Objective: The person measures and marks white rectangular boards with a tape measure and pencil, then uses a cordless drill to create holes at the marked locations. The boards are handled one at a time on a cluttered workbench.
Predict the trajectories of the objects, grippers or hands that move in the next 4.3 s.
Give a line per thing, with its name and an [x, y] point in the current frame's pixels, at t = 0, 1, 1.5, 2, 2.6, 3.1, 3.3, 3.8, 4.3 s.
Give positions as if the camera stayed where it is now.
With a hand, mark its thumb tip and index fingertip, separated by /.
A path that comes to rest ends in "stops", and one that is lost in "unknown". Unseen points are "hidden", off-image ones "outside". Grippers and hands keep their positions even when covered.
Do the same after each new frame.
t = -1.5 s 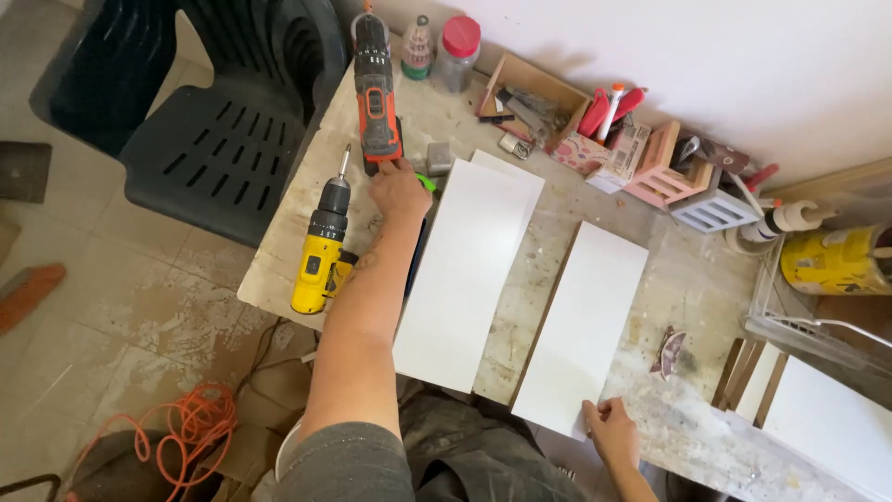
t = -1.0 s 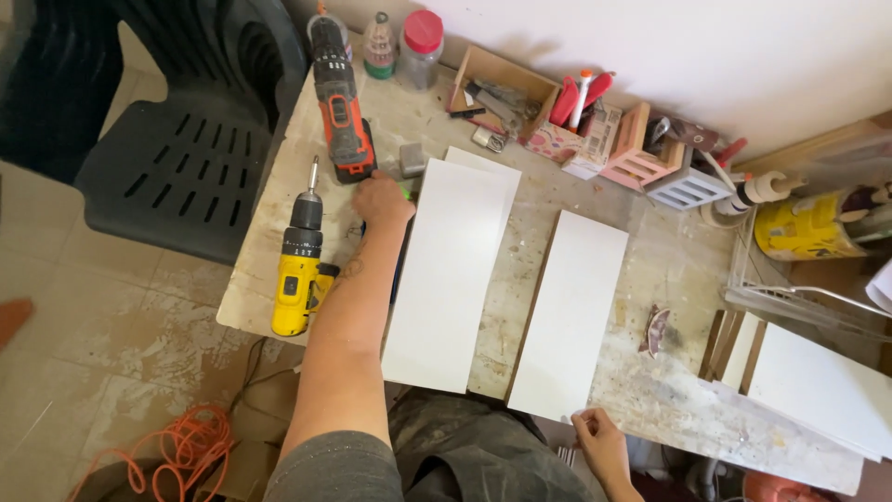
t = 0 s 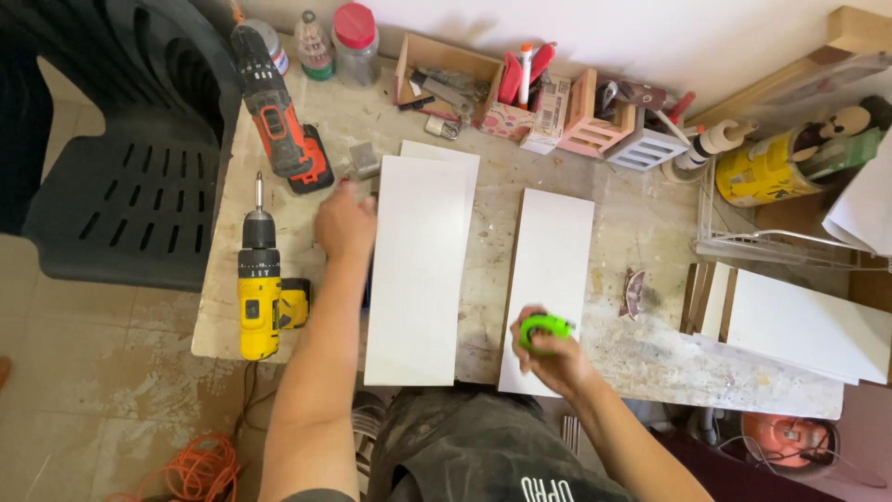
green tape measure: [544, 332] [588, 386] [626, 363] [649, 375] [634, 406] [606, 433] [611, 430] [604, 418] [605, 414]
red and white pencil: hidden [345, 176] [547, 274] [596, 363] [572, 399] [484, 383] stops
left hand: [370, 201]/[357, 195] [344, 189]/[330, 191] [538, 299]/[550, 284] [606, 366]/[596, 374] [595, 411]/[585, 404] [501, 390]/[492, 388] [498, 381]/[485, 378] [503, 379]/[489, 377] [481, 375]/[475, 370]
right hand: [532, 342]/[522, 317] [603, 365]/[561, 365] [614, 352]/[583, 354] [615, 395]/[606, 380] [591, 416]/[588, 399] [579, 405]/[575, 404] [576, 395]/[581, 401] [561, 385]/[561, 386] [562, 386]/[563, 390]

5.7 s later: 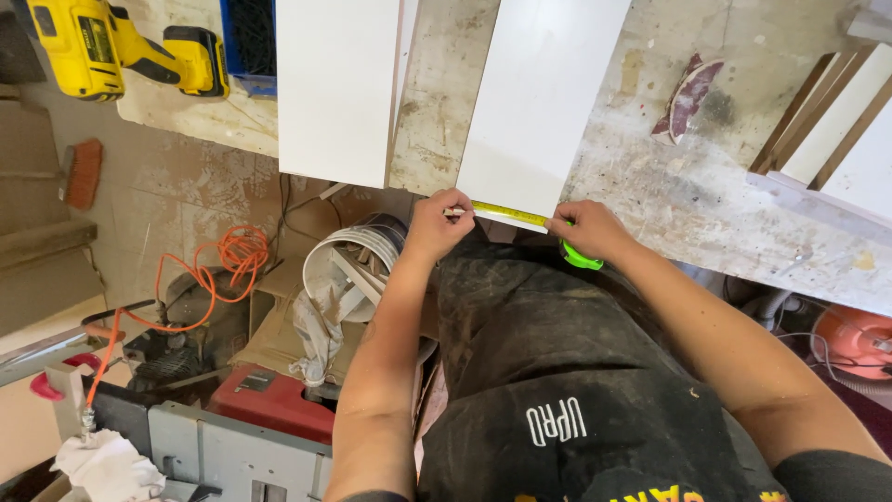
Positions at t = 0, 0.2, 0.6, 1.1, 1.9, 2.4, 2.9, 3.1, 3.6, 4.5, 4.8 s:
green tape measure: [581, 257] [581, 257] [581, 257] [581, 258] [580, 258] [579, 258] [611, 147] [633, 49] outside outside outside
red and white pencil: [457, 212] [458, 211] [457, 210] [466, 213] [506, 224] [507, 224] [448, 227] [424, 214] [430, 60] outside outside
left hand: [471, 213]/[471, 210] [472, 212]/[471, 209] [473, 213]/[472, 210] [485, 217]/[483, 212] [520, 229]/[519, 223] [520, 229]/[519, 225] [469, 227]/[466, 220] [445, 214]/[442, 207] [457, 64]/[455, 56] outside outside
right hand: [545, 224]/[554, 232] [545, 224]/[554, 233] [547, 223]/[554, 232] [547, 226]/[551, 233] [547, 227]/[549, 234] [547, 226]/[548, 232] [579, 105]/[579, 119] outside/[598, 22] outside outside outside

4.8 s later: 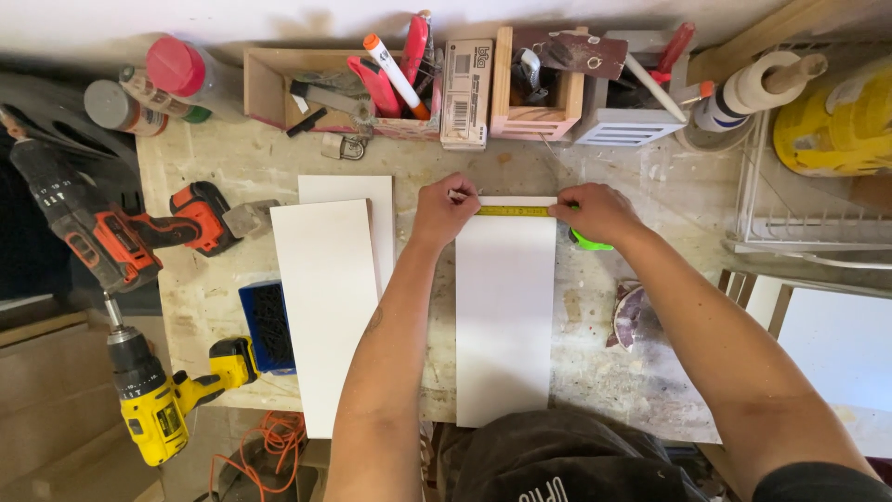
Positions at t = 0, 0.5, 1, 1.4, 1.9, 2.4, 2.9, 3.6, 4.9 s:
green tape measure: [591, 241] [590, 241] [590, 241] [590, 241] [589, 240] [591, 243] [592, 391] [567, 406] [569, 208]
red and white pencil: [461, 195] [463, 194] [503, 195] [512, 197] [512, 197] [497, 194] [449, 361] [423, 443] [412, 468]
white rectangular board: [505, 307] [505, 307] [505, 307] [505, 307] [505, 307] [505, 307] [505, 307] [482, 284] [482, 335]
left hand: [472, 202]/[475, 200] [475, 201]/[477, 197] [518, 200]/[515, 194] [525, 204]/[522, 199] [526, 205]/[524, 200] [516, 195]/[514, 187] [483, 384]/[473, 369] [466, 451]/[435, 432] outside/[431, 457]
right hand: [551, 211]/[557, 217] [549, 210]/[555, 216] [552, 211]/[556, 216] [551, 210]/[554, 216] [551, 211]/[554, 217] [549, 214]/[554, 220] [545, 369]/[543, 372] [522, 382]/[530, 385] [473, 178]/[489, 172]

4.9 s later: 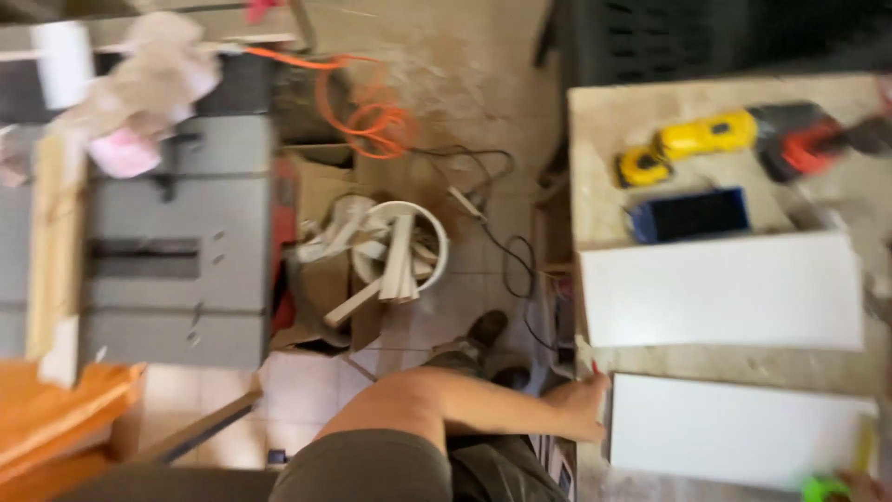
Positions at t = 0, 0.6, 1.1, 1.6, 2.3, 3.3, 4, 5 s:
green tape measure: [825, 488] [707, 445] [613, 412] [635, 471] [607, 413] stops
red and white pencil: [594, 371] [612, 364] [581, 393] [560, 391] [565, 363] [574, 376] stops
white rectangular board: [739, 434] [684, 414] [668, 395] [702, 435] stops
left hand: [599, 431]/[604, 388] [627, 412]/[625, 384] [597, 407]/[592, 404] [576, 400]/[574, 394] [572, 371]/[584, 372] [583, 385]/[583, 382] stops

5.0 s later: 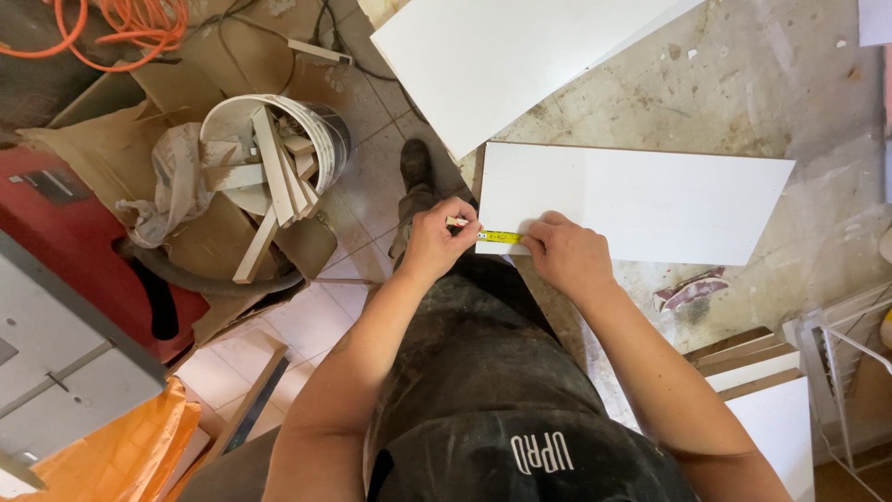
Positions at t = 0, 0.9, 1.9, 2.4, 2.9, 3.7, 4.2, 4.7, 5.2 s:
green tape measure: [513, 240] [565, 232] [522, 191] [521, 191] [523, 190] [523, 189] [524, 189] [581, 271] [598, 308]
red and white pencil: [461, 223] [451, 189] [464, 182] [461, 185] [466, 182] [467, 180] [468, 180] [465, 168] [509, 142]
left hand: [475, 225]/[473, 224] [471, 189]/[468, 183] [480, 181]/[478, 176] [480, 183]/[477, 180] [484, 182]/[482, 177] [485, 181]/[482, 177] [484, 179]/[481, 176] [480, 186]/[495, 181] [538, 196]/[528, 160]
right hand: [525, 240]/[533, 246] [541, 194]/[549, 198] [539, 189]/[545, 195] [540, 190]/[544, 194] [542, 189]/[544, 193] [542, 188]/[545, 192] [542, 186]/[545, 192] [551, 226]/[558, 239] [626, 261]/[606, 269]

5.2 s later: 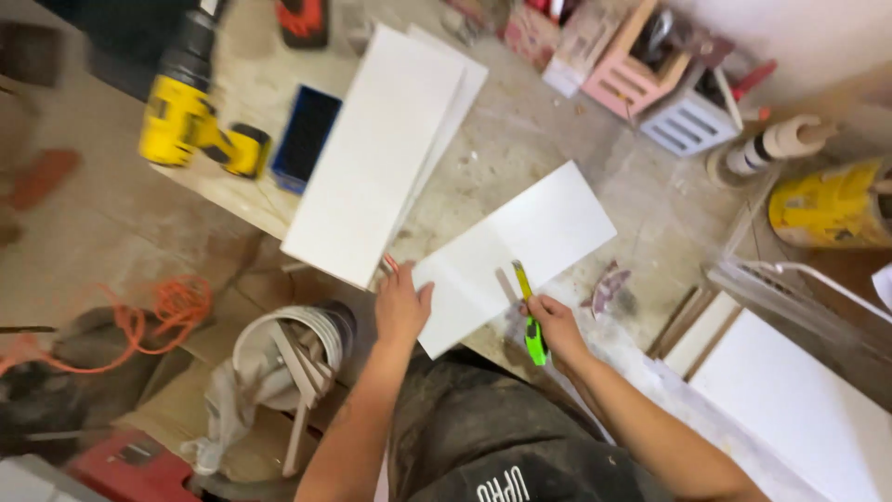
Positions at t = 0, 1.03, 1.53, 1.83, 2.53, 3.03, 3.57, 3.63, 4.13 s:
green tape measure: [535, 344] hidden hidden hidden [612, 352] [576, 359] [562, 383] [562, 382] [579, 315]
red and white pencil: [392, 265] [431, 212] [445, 174] [448, 160] [438, 171] [433, 134] outside outside hidden
white rectangular board: [510, 258] [530, 275] [523, 250] [532, 253] [550, 260] stops
left hand: [432, 287]/[412, 269] [464, 254]/[450, 222] [462, 227]/[456, 192] [463, 213]/[460, 164] [465, 219]/[452, 184] [425, 114]/[446, 118] outside outside [443, 81]/[443, 46]

